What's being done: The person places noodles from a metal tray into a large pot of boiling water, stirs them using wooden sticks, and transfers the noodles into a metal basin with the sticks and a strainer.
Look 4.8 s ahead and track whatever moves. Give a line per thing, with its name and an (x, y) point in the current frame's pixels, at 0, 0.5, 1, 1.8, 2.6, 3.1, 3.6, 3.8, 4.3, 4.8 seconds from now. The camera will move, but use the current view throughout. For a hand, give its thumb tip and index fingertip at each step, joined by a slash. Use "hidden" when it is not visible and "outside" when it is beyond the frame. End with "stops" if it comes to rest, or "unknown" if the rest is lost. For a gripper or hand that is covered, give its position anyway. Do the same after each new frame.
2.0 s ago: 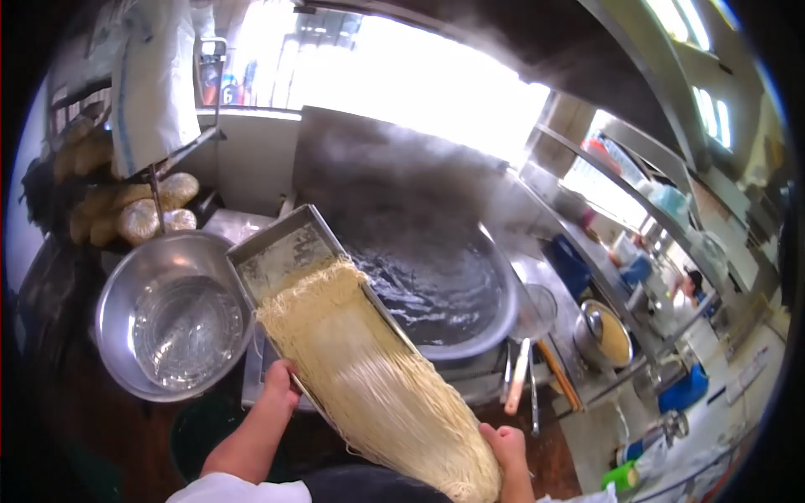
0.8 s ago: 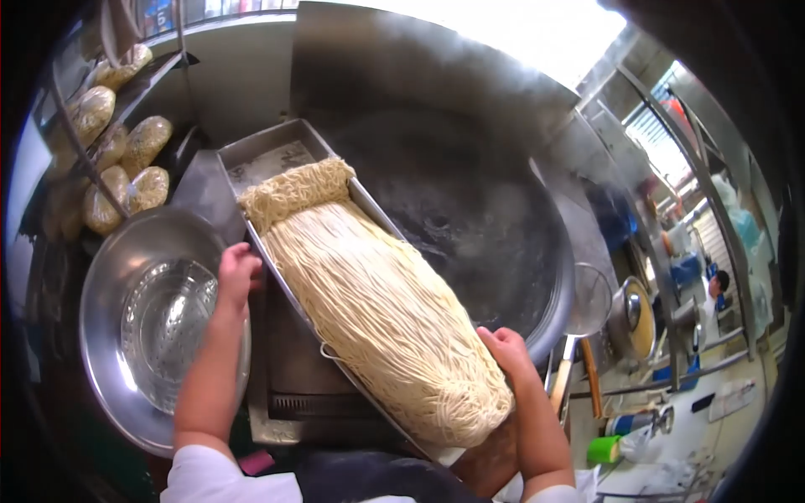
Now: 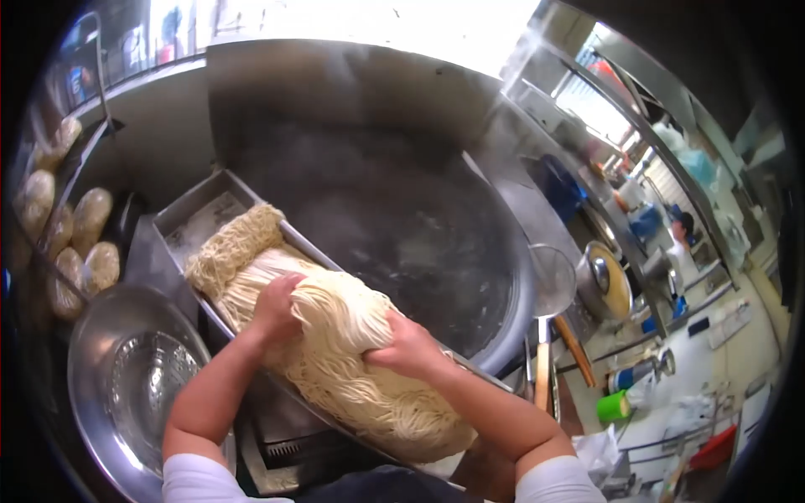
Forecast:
pile of raw noodles: (333, 337) (329, 356) (359, 367) stops
wooden-handled mesh strainer: (546, 287) (546, 287) (558, 287) (589, 212) (458, 227) (451, 261) (474, 274) (507, 272) (593, 297) (598, 293)
bunch of five white eggs: hidden hidden hidden hidden hidden (405, 257) (410, 281) (430, 276) (549, 286) (549, 299)
left hand: (313, 312)/(306, 282) (290, 332)/(290, 297) (262, 375)/(240, 342) (257, 488)/(247, 484) outside outside outside outside outside outside
right hand: (369, 353)/(379, 320) (347, 367)/(358, 333) (530, 389)/(537, 382) (589, 331)/(593, 319) (509, 267)/(503, 262) (523, 293)/(514, 290) (530, 313)/(519, 315) (556, 327)/(544, 328) (613, 375)/(605, 371) (601, 373)/(601, 366)

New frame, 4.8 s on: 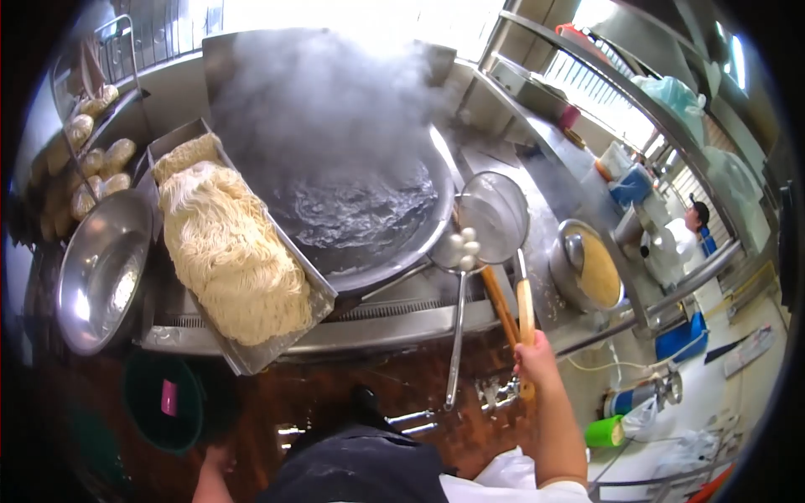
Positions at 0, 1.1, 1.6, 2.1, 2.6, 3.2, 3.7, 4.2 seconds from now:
wooden-handled mesh strainer: (493, 219) (339, 191) (292, 211) (319, 205) (479, 205) (482, 209) (480, 226) (475, 228)
bunch of five white eggs: (465, 248) hidden (444, 250) (444, 250) (444, 250) (444, 250) (444, 250) hidden
single white egg: hidden hidden (284, 220) (297, 215) (466, 226) (470, 251) hidden hidden
left hand: (228, 440)/(232, 449) (263, 478)/(268, 482) (244, 453)/(244, 452) (246, 478)/(249, 480) (247, 455)/(247, 455) (245, 456)/(246, 458) (244, 463)/(245, 464) (203, 421)/(210, 420)
right hand: (517, 346)/(520, 339) (408, 239)/(407, 237) (375, 274)/(374, 273) (400, 314)/(398, 312) (498, 342)/(502, 339) (499, 335)/(513, 317) (412, 339)/(428, 335) (412, 335)/(443, 328)

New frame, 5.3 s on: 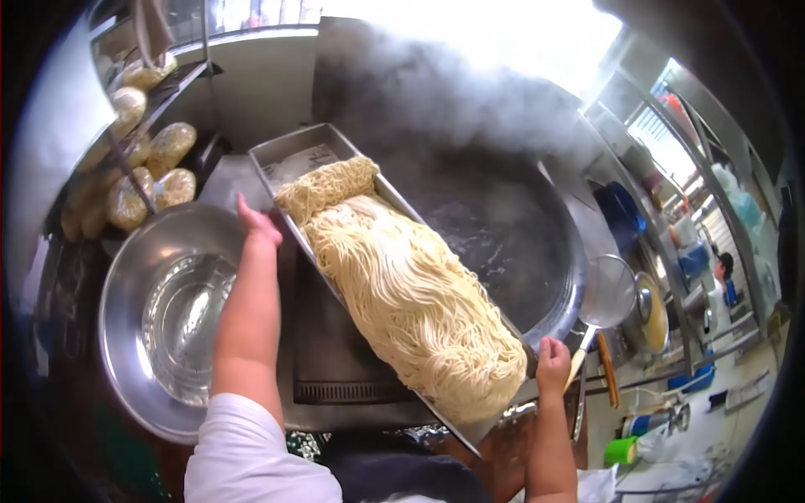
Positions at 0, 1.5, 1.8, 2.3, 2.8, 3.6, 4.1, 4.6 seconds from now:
pile of raw noodles: (402, 296) (402, 296) (397, 293) (440, 271) (405, 274) (390, 260) (454, 238) (437, 284)
left hand: (242, 190)/(261, 197) (348, 291)/(337, 225) (370, 288)/(387, 228) (454, 190)/(456, 176) (371, 182)/(353, 142) (336, 181)/(344, 183) (464, 80)/(446, 95) (349, 285)/(366, 227)
right hand: (544, 343)/(546, 342) (525, 343)/(537, 313) (448, 334)/(471, 280) (505, 226)/(501, 207) (495, 199)/(490, 193) (391, 242)/(399, 225) (548, 124)/(545, 129) (495, 322)/(506, 294)

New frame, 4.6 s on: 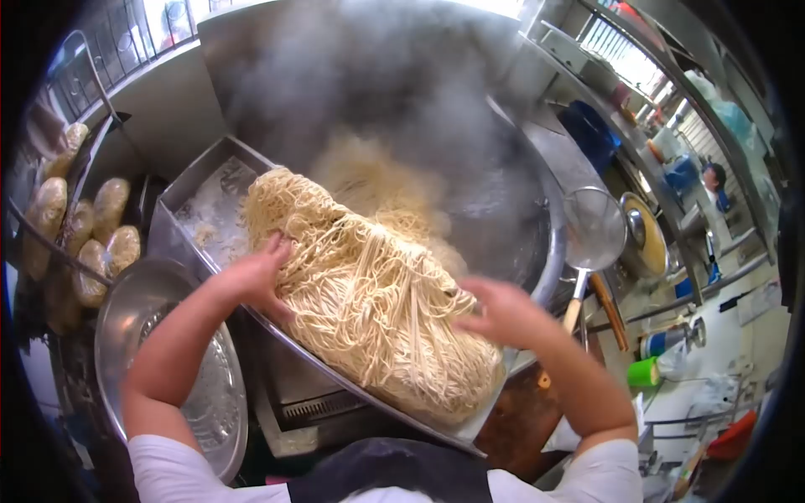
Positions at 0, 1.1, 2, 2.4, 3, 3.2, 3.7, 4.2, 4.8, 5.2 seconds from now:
pile of raw noodles: (371, 296) (422, 232) (378, 296) (413, 268) (374, 281) (374, 281) (381, 195) (396, 208) (371, 239) (368, 185)
left hand: (284, 315)/(286, 243) (415, 79)/(401, 87) (342, 281)/(318, 256) (337, 169)/(352, 170) (312, 219)/(290, 221) (364, 262)/(335, 248) (426, 114)/(416, 117) (319, 179)/(307, 189) (358, 217)/(356, 198) (274, 326)/(272, 301)
right hand: (449, 327)/(461, 283) (526, 51)/(508, 69) (419, 347)/(437, 315) (522, 191)/(478, 174) (493, 301)/(480, 294) (465, 324)/(453, 328) (492, 105)/(419, 117) (483, 322)/(468, 286) (379, 243)/(368, 223) (386, 166)/(388, 165)

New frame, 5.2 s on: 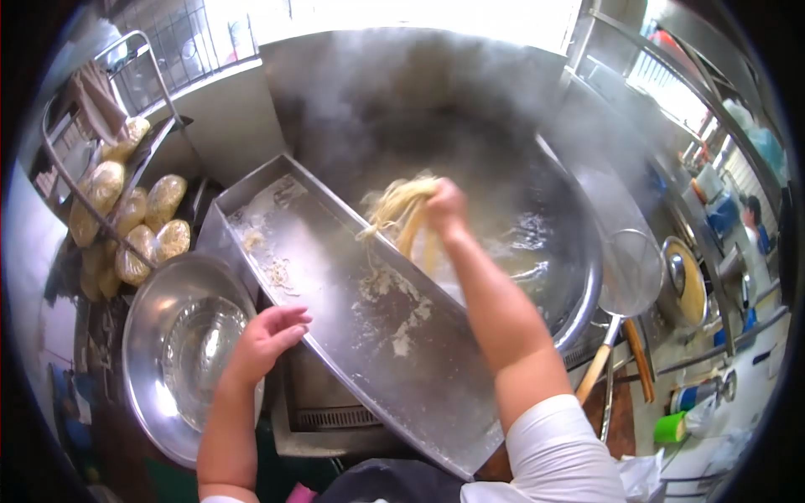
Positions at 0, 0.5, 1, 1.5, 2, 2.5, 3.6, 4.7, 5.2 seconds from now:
long metal tray: (367, 321) (367, 321) (367, 321) (361, 300) (365, 386) outside outside (89, 441) (97, 456)
pile of raw noodles: (405, 214) (395, 236) (395, 236) (395, 236) hidden hidden hidden hidden hidden
left hand: (301, 327)/(304, 306) (301, 349)/(296, 334) (276, 379)/(271, 364) (272, 279)/(273, 281) (308, 455)/(308, 453) outside outside unknown
right hand: (427, 197)/(429, 197) (377, 236)/(373, 215) (425, 210)/(431, 207) (458, 314)/(478, 324) (548, 393)/(554, 412) outside (134, 492)/(145, 492) (86, 393)/(95, 396) (86, 409)/(91, 410)

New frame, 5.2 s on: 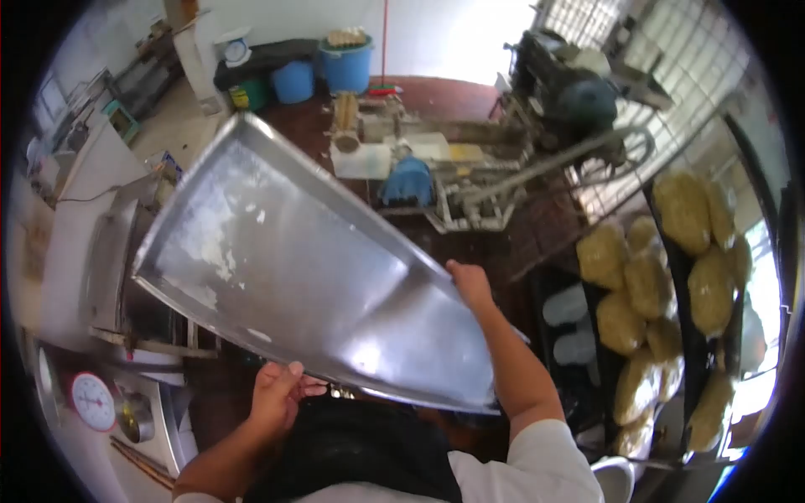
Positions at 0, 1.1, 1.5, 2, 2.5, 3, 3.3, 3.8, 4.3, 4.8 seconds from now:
long metal tray: (327, 283) (284, 99) (317, 79) (352, 70) (365, 63) (389, 86) (405, 92) (400, 114) (396, 119) (395, 125)
left hand: (295, 366)/(307, 366) (228, 101)/(233, 103) (292, 60)/(291, 62) (350, 52)/(350, 53) (392, 62)/(390, 62) (419, 86)/(419, 84) (425, 81)/(422, 81) (516, 113)/(513, 116) (521, 128)/(520, 126) (504, 129)/(500, 132)
right hand: (447, 267)/(450, 282) (349, 89)/(358, 103) (356, 99)/(357, 118) (339, 94)/(334, 110) (315, 63)/(298, 66) (340, 85)/(324, 86) (341, 88)/(328, 83) (345, 82)/(333, 77) (338, 83)/(326, 79) (336, 83)/(327, 77)

